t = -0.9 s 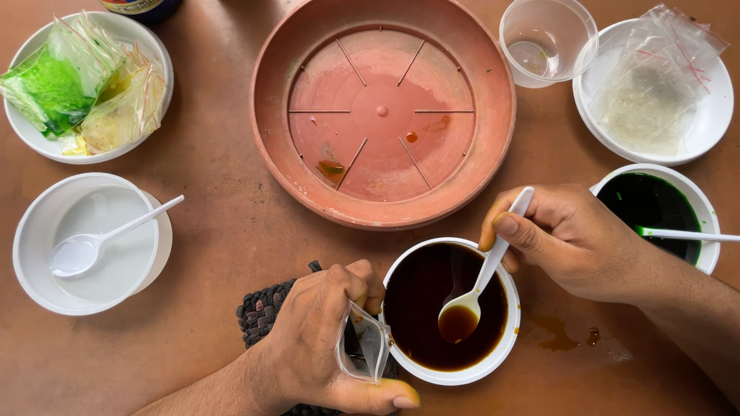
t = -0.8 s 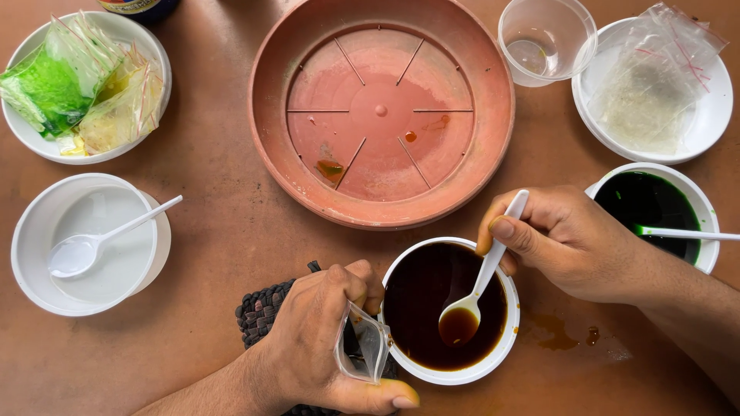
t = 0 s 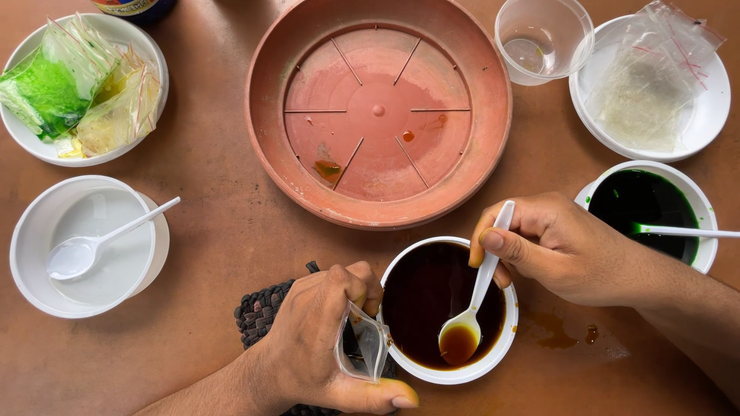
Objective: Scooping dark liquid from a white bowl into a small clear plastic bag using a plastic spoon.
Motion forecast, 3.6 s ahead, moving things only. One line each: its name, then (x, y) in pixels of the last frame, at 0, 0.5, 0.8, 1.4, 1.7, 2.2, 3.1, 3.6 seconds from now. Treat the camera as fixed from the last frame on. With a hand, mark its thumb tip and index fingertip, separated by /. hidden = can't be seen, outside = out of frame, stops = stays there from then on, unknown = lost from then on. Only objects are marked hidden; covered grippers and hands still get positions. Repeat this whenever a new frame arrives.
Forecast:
white plastic spoon with yellow-stained bowl: (479, 291) (478, 293) (483, 290) (516, 279) (504, 287) (507, 322) (574, 242) (500, 278)
small clear plastic zip bag with dark liquid: (362, 343) (363, 344) (365, 343) (374, 338) (368, 334) (368, 336) (309, 352) hidden
left hand: (412, 407)/(358, 309) (412, 407)/(355, 311) (412, 409)/(361, 280) (415, 409)/(368, 299) (421, 406)/(365, 302) (421, 405)/(365, 305) outside/(313, 313) unknown
right hand: (480, 236)/(478, 270) (482, 231)/(476, 266) (488, 220)/(481, 252) (576, 200)/(538, 226) (578, 237)/(536, 244) (590, 329)/(534, 293) (670, 225)/(610, 209) (531, 250)/(511, 251)

